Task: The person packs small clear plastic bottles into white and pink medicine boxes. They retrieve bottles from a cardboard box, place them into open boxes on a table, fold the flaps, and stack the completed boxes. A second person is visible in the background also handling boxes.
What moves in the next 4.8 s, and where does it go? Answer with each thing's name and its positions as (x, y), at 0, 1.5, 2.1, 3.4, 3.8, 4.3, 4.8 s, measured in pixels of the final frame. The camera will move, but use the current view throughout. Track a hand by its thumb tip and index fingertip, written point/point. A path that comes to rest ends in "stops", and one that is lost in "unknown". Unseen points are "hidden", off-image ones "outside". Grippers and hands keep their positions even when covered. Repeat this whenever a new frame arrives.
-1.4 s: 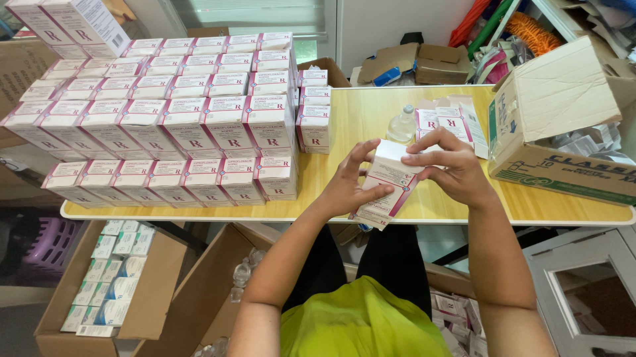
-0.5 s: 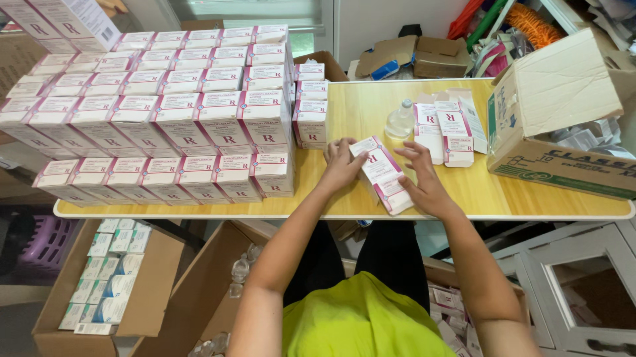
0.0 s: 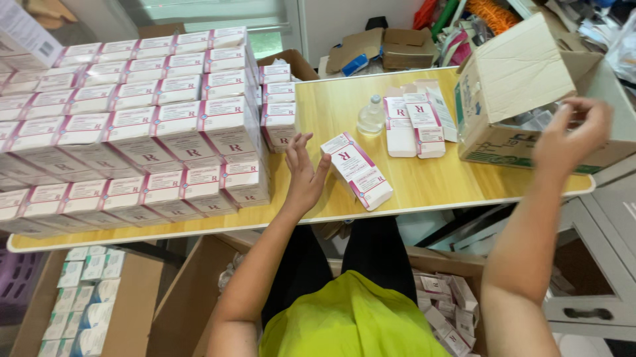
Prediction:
white and pink medicine box: (356, 171) (356, 171) (356, 171) (342, 156) (349, 154) (358, 155) (362, 159)
small clear plastic bottle: (372, 116) (370, 132) (360, 123) (363, 124) (393, 102) (392, 111) (374, 122)
white printed bottle label: hidden (393, 81) (372, 127) hidden (375, 107) (372, 117) (355, 126)
left hand: (328, 155)/(308, 133) (374, 119)/(383, 114) (374, 110)/(359, 103) (388, 183)/(385, 144) (324, 136)/(337, 112) (331, 157)/(341, 122) (356, 152)/(330, 124)
right hand: (564, 113)/(566, 108) (415, 96)/(416, 91) (382, 127)/(376, 115) (362, 140)/(372, 108) (386, 121)/(392, 86) (385, 137)/(389, 95) (369, 146)/(374, 101)

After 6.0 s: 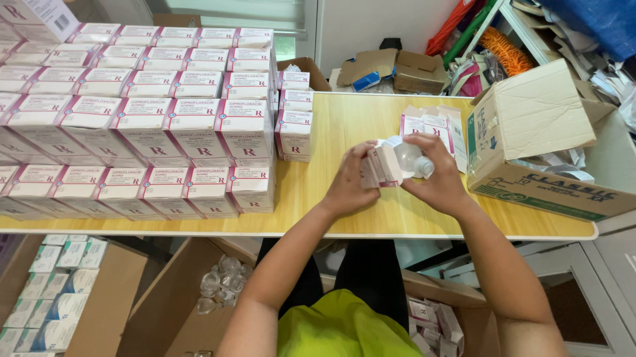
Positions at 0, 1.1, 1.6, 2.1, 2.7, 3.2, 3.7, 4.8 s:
white and pink medicine box: (381, 167) (373, 186) (374, 188) (377, 188) (377, 187) (377, 186) (376, 173) (373, 150)
small clear plastic bottle: (409, 159) (393, 187) (386, 184) hidden hidden hidden (382, 172) hidden
left hand: (377, 184)/(372, 144) (386, 203)/(377, 168) (388, 203)/(381, 170) (388, 208)/(384, 172) (389, 206)/(385, 169) (388, 201)/(385, 170) (376, 194)/(368, 152) (368, 166)/(367, 143)
right hand: (399, 177)/(406, 139) (398, 204)/(387, 168) (389, 193)/(392, 173) (401, 199)/(389, 180) (406, 211)/(383, 199) (395, 203)/(384, 200) (426, 182)/(411, 174) (389, 146)/(388, 142)

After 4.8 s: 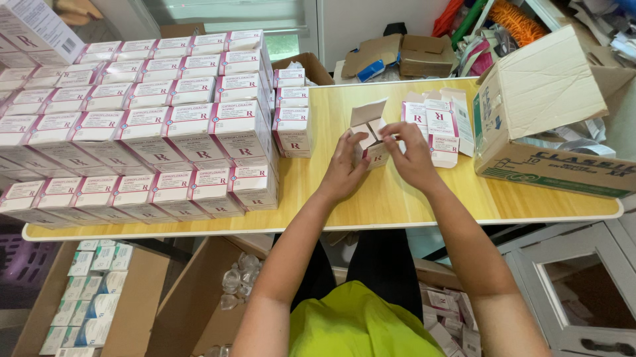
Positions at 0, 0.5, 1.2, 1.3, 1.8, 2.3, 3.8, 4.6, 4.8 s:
white and pink medicine box: (371, 141) (374, 142) (385, 130) (384, 125) (300, 58) outside outside stops
left hand: (368, 158)/(364, 135) (368, 158)/(357, 135) (377, 155)/(373, 133) (375, 153)/(371, 130) (242, 118)/(205, 74) (106, 81)/(75, 62) (376, 80)/(375, 29) (208, 325)/(213, 304) (205, 343)/(200, 330)
right hand: (386, 136)/(385, 131) (385, 139)/(382, 130) (386, 153)/(390, 132) (383, 155)/(392, 126) (271, 105)/(263, 54) (112, 14)/outside (368, 84)/(372, 67) (208, 339)/(193, 341) (192, 349)/(179, 346)

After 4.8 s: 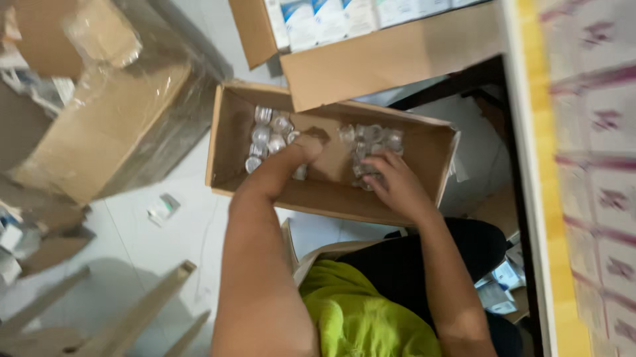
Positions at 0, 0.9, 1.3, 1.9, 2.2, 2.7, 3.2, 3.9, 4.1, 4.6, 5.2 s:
small clear plastic bottle: hidden (320, 131) (394, 184) (397, 186) (399, 193) (443, 265) outside outside stops
small clear plastic bottle: hidden hidden (309, 147) (313, 160) (319, 174) (334, 227) outside outside outside outside outside
left hand: (320, 155)/(326, 142) (325, 136)/(314, 127) (388, 193)/(384, 193) (327, 161)/(325, 147) (317, 176)/(315, 159) (334, 209)/(337, 217) outside outside outside outside unknown
right hand: (367, 180)/(364, 164) (357, 195)/(359, 178) (387, 194)/(395, 173) (390, 183)/(398, 179) (395, 185)/(406, 182) (410, 259)/(414, 238) outside outside outside outside outside

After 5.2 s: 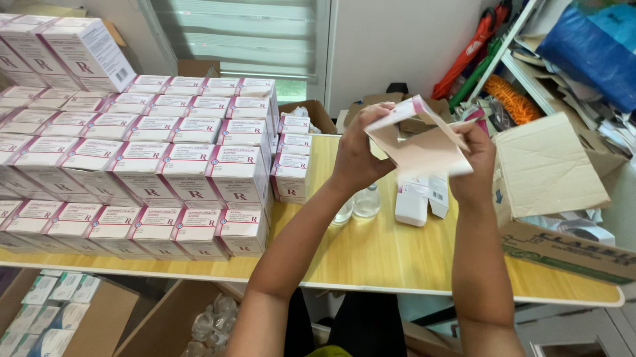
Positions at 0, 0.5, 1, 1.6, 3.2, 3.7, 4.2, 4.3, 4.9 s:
small clear plastic bottle: (343, 211) (343, 211) (343, 211) (343, 211) (343, 211) (343, 211) (343, 211) (337, 200) (331, 218)
white and pink medicine box: (419, 137) (397, 143) (414, 156) (395, 136) (442, 176) stops
left hand: (407, 154)/(383, 111) (380, 141)/(372, 119) (399, 175)/(409, 151) (381, 159)/(396, 148) (401, 187)/(406, 163) (391, 180)/(391, 161) (343, 198)/(347, 177) (342, 198)/(345, 183) (342, 224)/(339, 200)
right hand: (449, 133)/(444, 134) (405, 161)/(421, 138) (396, 168)/(432, 148) (417, 165)/(422, 147) (535, 179)/(553, 163) unknown

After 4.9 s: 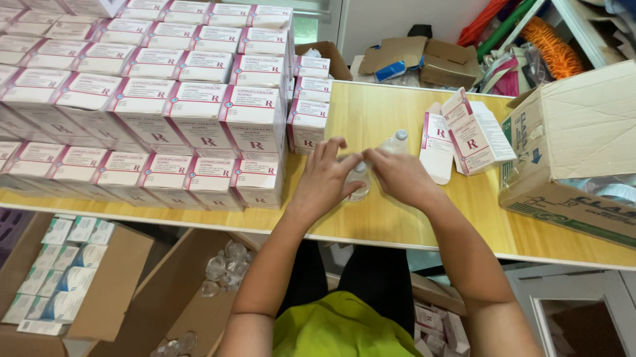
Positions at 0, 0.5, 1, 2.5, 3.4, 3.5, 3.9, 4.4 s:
small clear plastic bottle: (356, 182) (365, 180) (388, 190) (481, 217) (394, 192) (401, 185) (394, 203) (401, 228)
white and pink medicine box: (475, 134) (475, 134) (475, 134) (499, 141) (353, 178) (358, 183) (368, 188) (368, 197)
white printed bottle label: hidden hidden (386, 193) hidden (372, 187) (376, 173) (378, 184) (378, 206)
left hand: (361, 186)/(359, 159) (372, 188)/(358, 152) (392, 185)/(373, 157) (511, 128)/(506, 116) (375, 211)/(367, 194) (376, 211)/(364, 202) (380, 211)/(371, 217) (377, 223)/(374, 228)
right hand: (376, 170)/(371, 157) (364, 211)/(373, 165) (379, 202)/(390, 172) (452, 228)/(477, 195) (386, 208)/(391, 160) (382, 198)/(400, 151) (387, 206)/(394, 168) (398, 232)/(394, 185)

